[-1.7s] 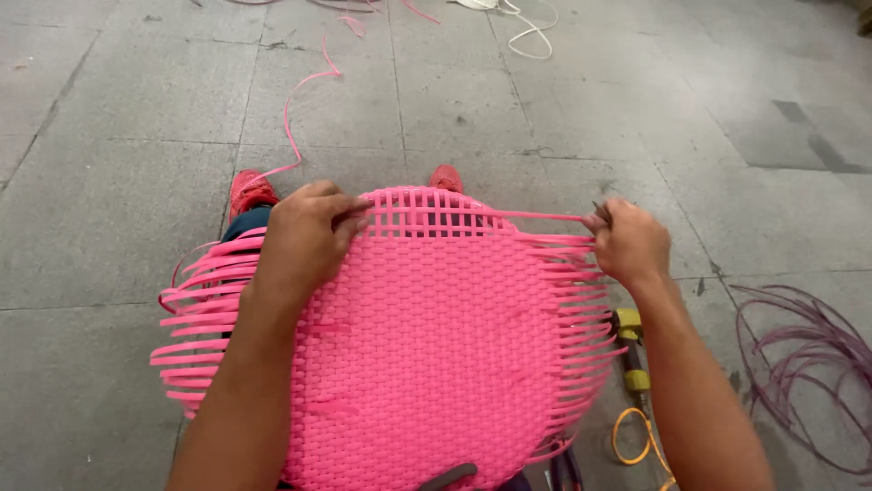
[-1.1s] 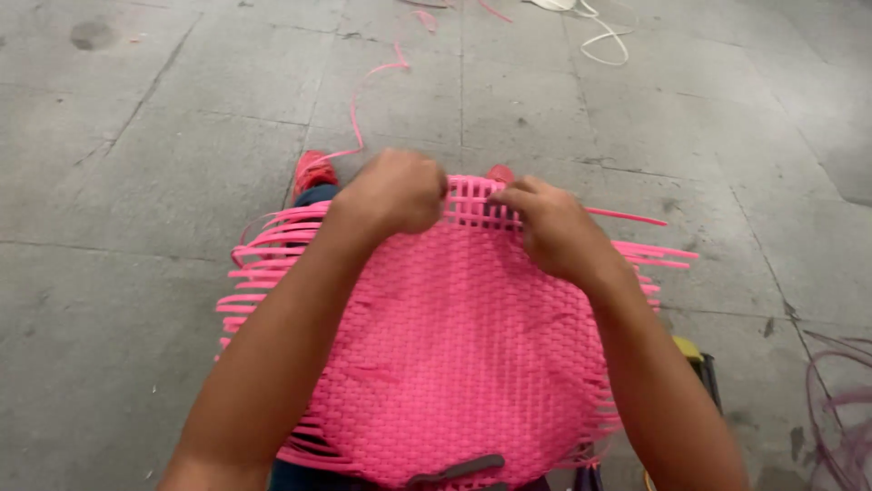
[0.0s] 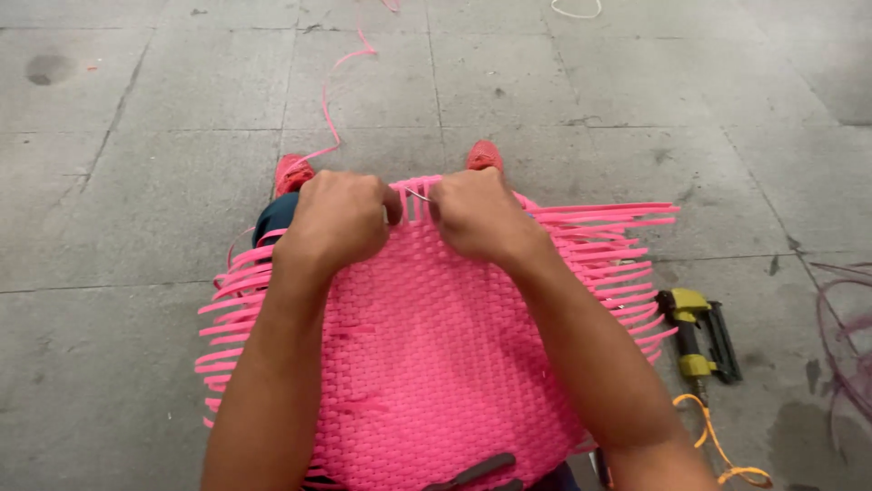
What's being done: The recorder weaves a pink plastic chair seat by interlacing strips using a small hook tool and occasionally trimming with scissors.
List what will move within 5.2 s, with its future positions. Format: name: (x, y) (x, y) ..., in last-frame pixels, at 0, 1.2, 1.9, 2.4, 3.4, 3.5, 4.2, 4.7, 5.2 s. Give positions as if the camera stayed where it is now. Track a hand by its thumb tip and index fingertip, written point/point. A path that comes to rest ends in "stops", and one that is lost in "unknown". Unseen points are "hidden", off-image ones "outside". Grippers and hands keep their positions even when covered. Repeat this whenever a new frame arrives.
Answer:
blue-handled hook tool: (422, 196) hidden (550, 192) (641, 251) (547, 181) (546, 180) (557, 236) (635, 183) (594, 177)
long pink plastic strip: (416, 218) (425, 191) (448, 186) (522, 222) (442, 172) (444, 174) (516, 215) (568, 195) (510, 172)
left hand: (371, 218)/(392, 218) (417, 164)/(411, 168) (445, 183)/(435, 181) (446, 220)/(459, 212) (459, 165)/(446, 167) (459, 169)/(446, 170) (466, 213)/(472, 206) (535, 199)/(531, 207) (497, 163)/(483, 179)
right hand: (451, 212)/(452, 216) (464, 247)/(471, 230) (504, 197)/(505, 199) (598, 235)/(595, 235) (521, 202)/(525, 207) (519, 201)/(520, 207) (563, 223)/(571, 226) (601, 203)/(618, 188) (546, 198)/(557, 202)

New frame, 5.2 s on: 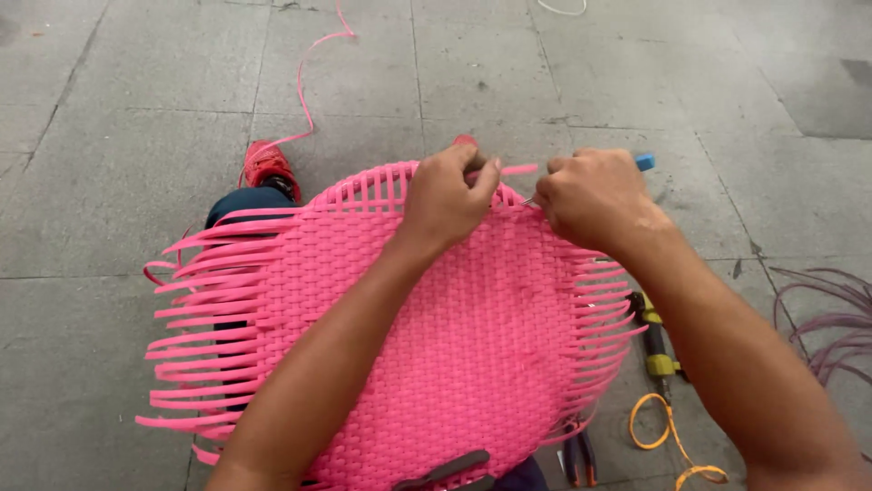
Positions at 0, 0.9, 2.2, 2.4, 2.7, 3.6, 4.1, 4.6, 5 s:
blue-handled hook tool: (593, 180) (531, 195) (470, 195) (468, 195) hidden hidden hidden hidden hidden
dark metal scissors: (444, 473) (444, 473) (444, 473) (444, 473) (444, 449) (445, 400) (492, 387) (457, 432) (437, 438)
long pink plastic strip: (511, 170) (517, 199) (442, 211) (440, 211) (388, 208) (363, 226) (349, 223) (329, 229) (315, 210)
left hand: (498, 161)/(483, 176) (512, 208)/(504, 199) (420, 225)/(425, 194) (422, 229)/(426, 195) (337, 191)/(358, 180) (313, 224)/(311, 223) (286, 196)/(287, 227) (270, 203)/(273, 205) (263, 178)/(264, 172)
right hand: (544, 198)/(554, 203) (531, 200)/(539, 198) (498, 204)/(464, 194) (502, 207)/(463, 196) (470, 359)/(442, 348) (479, 424)/(484, 405) (528, 407)/(479, 368) (450, 434)/(433, 434) (431, 433)/(408, 441)

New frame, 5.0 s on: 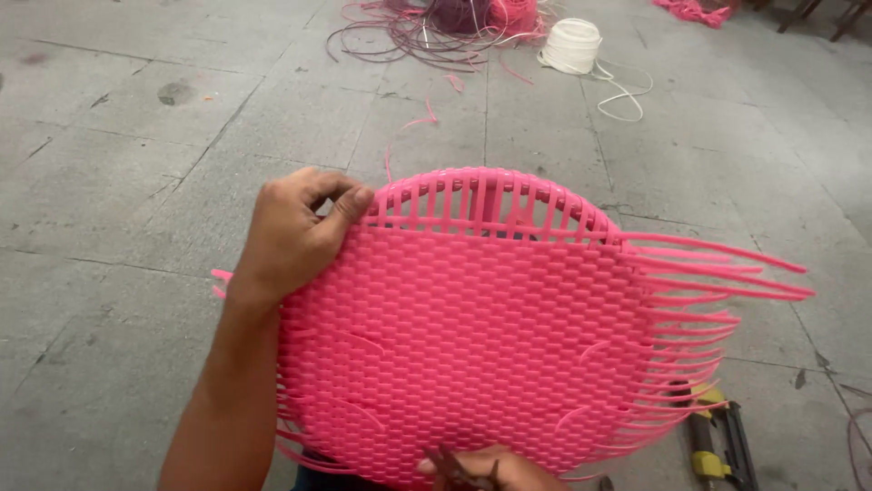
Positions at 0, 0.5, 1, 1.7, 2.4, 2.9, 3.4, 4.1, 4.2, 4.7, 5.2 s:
dark metal scissors: (461, 472) (461, 468) (469, 474) (455, 479) (462, 445) (466, 422) outside (406, 483) (400, 483) hidden hidden
long pink plastic strip: (395, 222) (384, 232) (382, 227) (351, 246) (340, 232) (354, 200) (368, 236) (309, 270) (305, 274) (293, 270) (349, 234)
left hand: (365, 191)/(364, 190) (350, 196)/(361, 196) (345, 185)/(371, 211) (306, 199)/(357, 214) (267, 185)/(343, 221) (330, 197)/(349, 216) (353, 228)/(340, 248) (336, 272)/(327, 277) (333, 277)/(323, 281) (299, 276)/(296, 279) (346, 230)/(328, 252)
right hand: (455, 466)/(431, 472) (470, 486)/(426, 461) outside/(428, 470) (456, 478)/(430, 477) unknown

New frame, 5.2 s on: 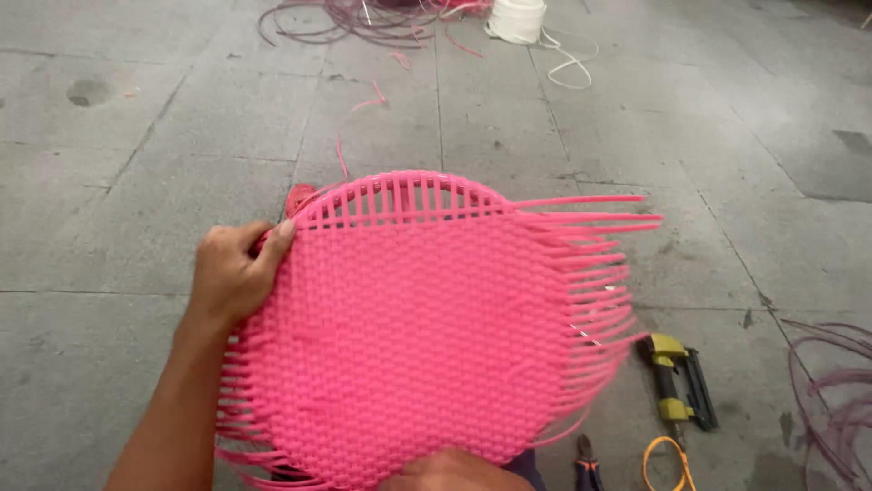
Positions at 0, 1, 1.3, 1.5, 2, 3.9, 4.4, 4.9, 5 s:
pink woven chair seat: (409, 327) (438, 322) (438, 322) (438, 322) (451, 322) (427, 327) stops
blue-handled hook tool: hidden (403, 410) (313, 367) (307, 349) (501, 423) hidden hidden hidden hidden
dark metal scissors: hidden (349, 369) (259, 304) (252, 277) (403, 477) (438, 463) hidden hidden hidden
long pink plastic strip: (293, 229) (189, 229) (197, 242) (198, 246) outside (556, 149) (257, 233) (361, 238) (353, 223)
left hand: (288, 225)/(273, 250) (155, 231)/(158, 248) (169, 248)/(176, 256) (172, 251)/(181, 260) outside unknown
right hand: outside (346, 369)/(331, 382) (251, 303)/(227, 315) (246, 266)/(226, 284) (416, 470)/(422, 456) (604, 212)/(599, 215) (448, 192)/(454, 193) (372, 219)/(391, 220) (364, 218)/(383, 219)

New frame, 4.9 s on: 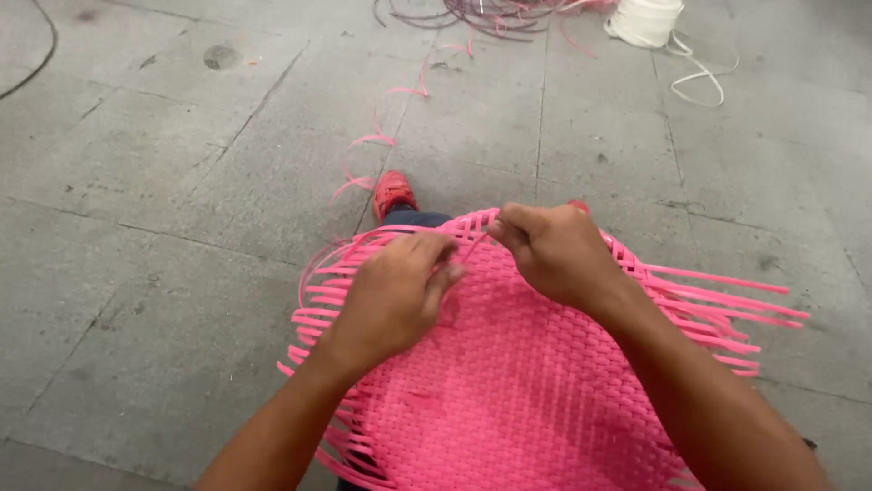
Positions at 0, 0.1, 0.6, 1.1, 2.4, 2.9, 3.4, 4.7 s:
blue-handled hook tool: hidden hidden (530, 208) (475, 226) (492, 223) (507, 194) (497, 226) (691, 281)
long pink plastic strip: (473, 247) (469, 231) (455, 190) (450, 187) (451, 229) (462, 199) (464, 213) (575, 254)
left hand: (464, 271)/(455, 255) (469, 258)/(467, 229) (426, 198)/(431, 202) (431, 202)/(440, 208) (457, 237)/(450, 228) (462, 211)/(470, 218) (454, 196)/(442, 212) (486, 238)/(476, 230)
right hand: (489, 230)/(506, 233) (480, 227)/(497, 231) (510, 223)/(486, 216) (494, 227)/(478, 226) (489, 242)/(510, 227) (522, 203)/(520, 188) (515, 226)/(506, 221) (693, 291)/(692, 287)

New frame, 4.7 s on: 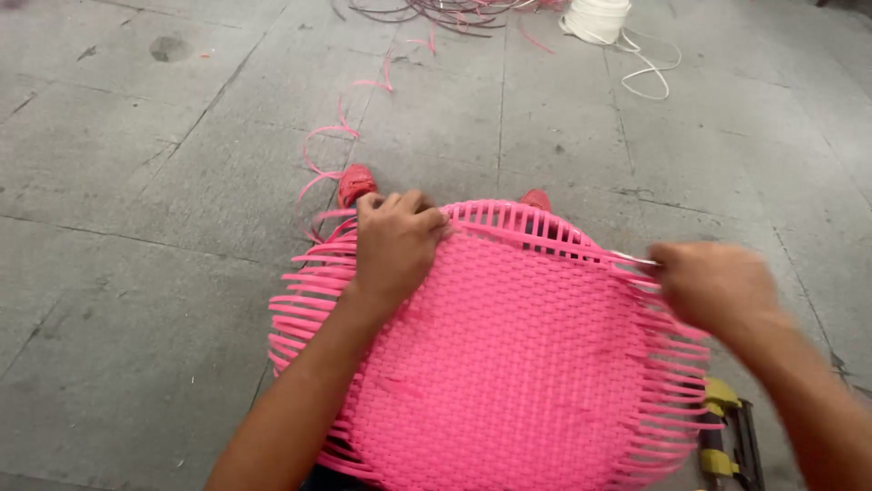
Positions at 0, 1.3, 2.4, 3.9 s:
blue-handled hook tool: (643, 262) (499, 217) (626, 208) (577, 234)
long pink plastic strip: (538, 241) (458, 200) (550, 190) (522, 219)
left hand: (453, 229)/(443, 223) (460, 195)/(450, 192) (501, 211)/(499, 225) (496, 198)/(484, 201)
right hand: (646, 271)/(644, 267) (511, 214)/(512, 209) (618, 223)/(608, 214) (572, 238)/(576, 233)

